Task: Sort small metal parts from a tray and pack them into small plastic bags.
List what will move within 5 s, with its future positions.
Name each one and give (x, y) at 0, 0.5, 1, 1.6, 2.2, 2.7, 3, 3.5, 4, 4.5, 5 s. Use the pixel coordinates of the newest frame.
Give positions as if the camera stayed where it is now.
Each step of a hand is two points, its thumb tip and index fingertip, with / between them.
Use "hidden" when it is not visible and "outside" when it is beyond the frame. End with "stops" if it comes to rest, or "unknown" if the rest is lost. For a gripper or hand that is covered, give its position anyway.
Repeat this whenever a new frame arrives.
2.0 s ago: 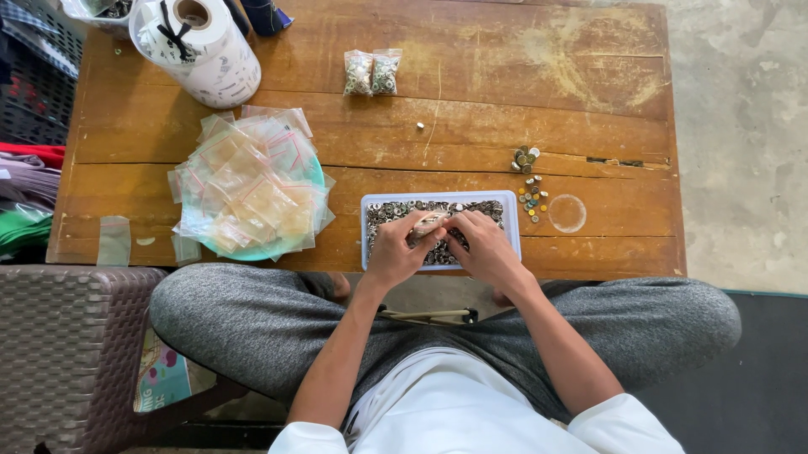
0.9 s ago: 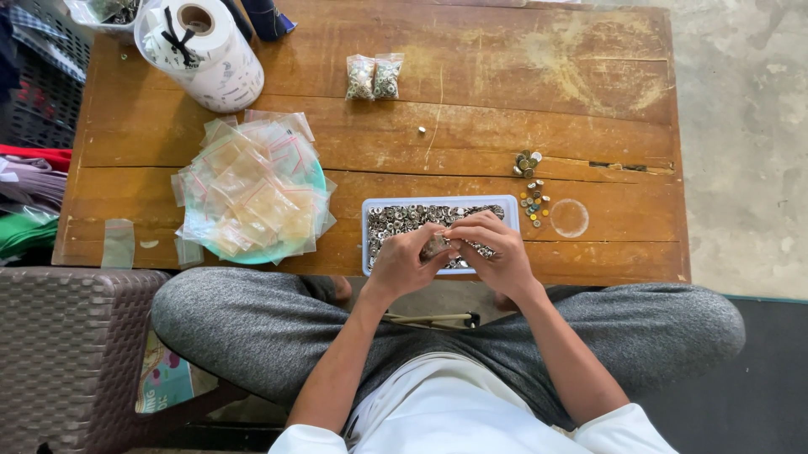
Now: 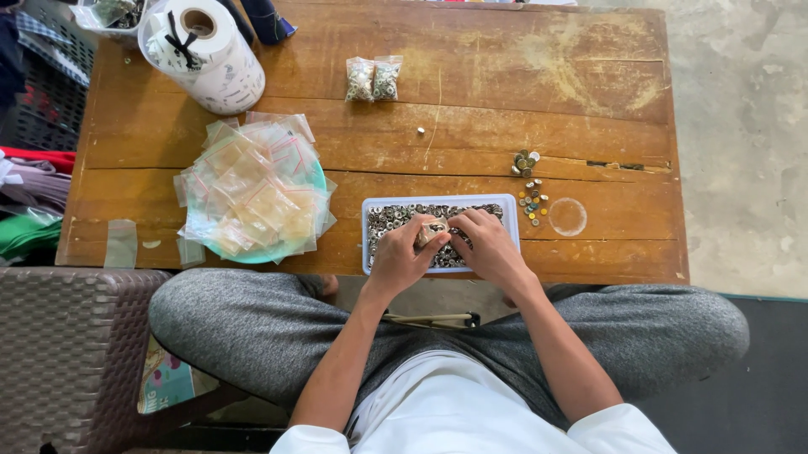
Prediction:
left hand: (448, 236)/(438, 229) (449, 236)/(439, 229) (449, 237)/(440, 232) (460, 252)/(449, 236) (452, 248)/(447, 223) (452, 246)/(451, 227) (448, 239)/(450, 228) (450, 245)/(452, 233) (443, 243)/(448, 232) (453, 249)/(455, 230) (446, 243)/(449, 229)

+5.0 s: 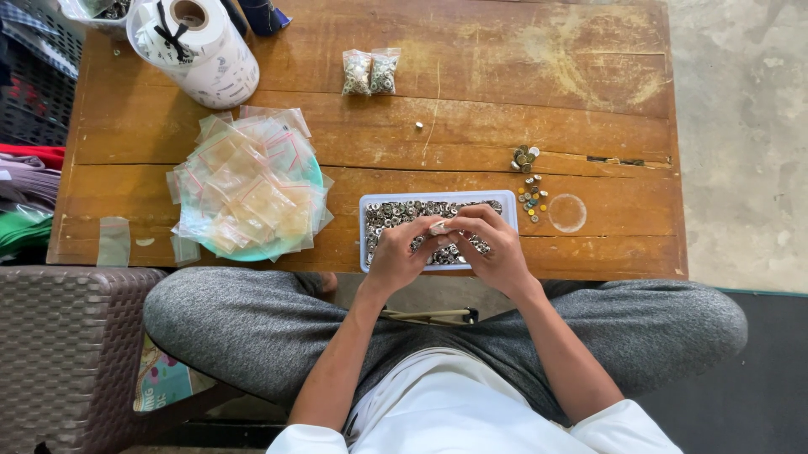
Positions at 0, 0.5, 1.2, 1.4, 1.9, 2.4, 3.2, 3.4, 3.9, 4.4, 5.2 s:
left hand: (446, 239)/(450, 224) (450, 238)/(456, 226) (451, 253)/(444, 240) (454, 254)/(444, 235) (446, 242)/(447, 232) (448, 241)/(449, 227) (445, 243)/(443, 238) (448, 242)/(449, 233) (447, 241)/(447, 236) (453, 243)/(454, 224) (456, 242)/(458, 225)

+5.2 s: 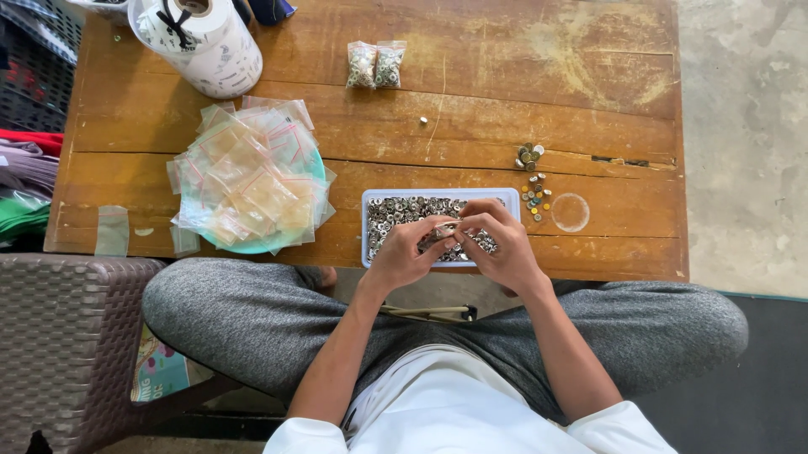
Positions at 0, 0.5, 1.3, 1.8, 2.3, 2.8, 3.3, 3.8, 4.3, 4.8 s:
small plastic bag filled with metal parts: (441, 232) (442, 229) (455, 219) (455, 215) (444, 206) (445, 137) (430, 75) (425, 78) (406, 83) (406, 83)
left hand: (460, 239)/(463, 221) (453, 233)/(464, 223) (458, 221)/(477, 202) (467, 216)/(485, 183) (439, 210)/(458, 186) (439, 189)/(418, 139) (438, 212)/(439, 196) (434, 213)/(437, 199) (420, 219)/(420, 209) (290, 186)/(272, 188)
right hand: (457, 234)/(457, 228) (460, 229)/(455, 226) (464, 224)/(461, 216) (463, 216)/(458, 220) (449, 202)/(448, 199) (457, 125)/(450, 120) (425, 48)/(422, 49) (425, 59)/(421, 53) (443, 83)/(442, 61) (456, 215)/(441, 202)

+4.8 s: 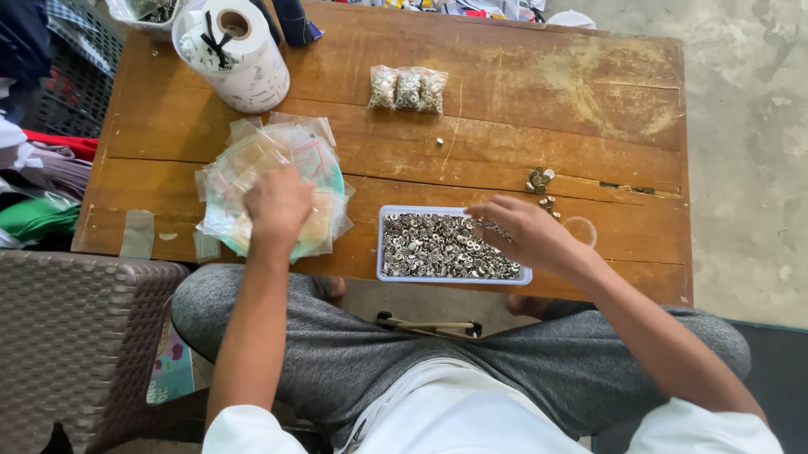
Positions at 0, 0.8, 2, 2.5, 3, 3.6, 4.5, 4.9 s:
left hand: (315, 191)/(298, 192) (303, 199)/(283, 173) (453, 269)/(474, 243) (467, 279)/(477, 242) (462, 276)/(466, 250) (445, 275)/(446, 224) (456, 266)/(461, 241) (457, 273)/(459, 241)
right hand: (479, 229)/(465, 215) (473, 261)/(466, 244) (475, 268)/(466, 252) (466, 274)/(452, 252) (465, 283)/(449, 262) (483, 278)/(464, 258) (482, 273)/(467, 253) (453, 275)/(456, 253)

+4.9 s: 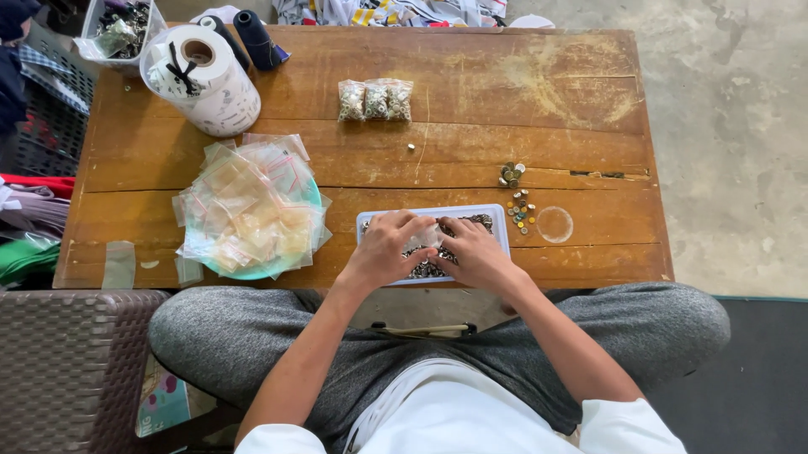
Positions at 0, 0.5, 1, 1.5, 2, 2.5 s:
right hand: (434, 260)/(435, 238) (442, 248)/(441, 239) (446, 251)/(442, 243) (449, 252)/(448, 252) (452, 236)/(453, 233) (447, 241)/(448, 235)

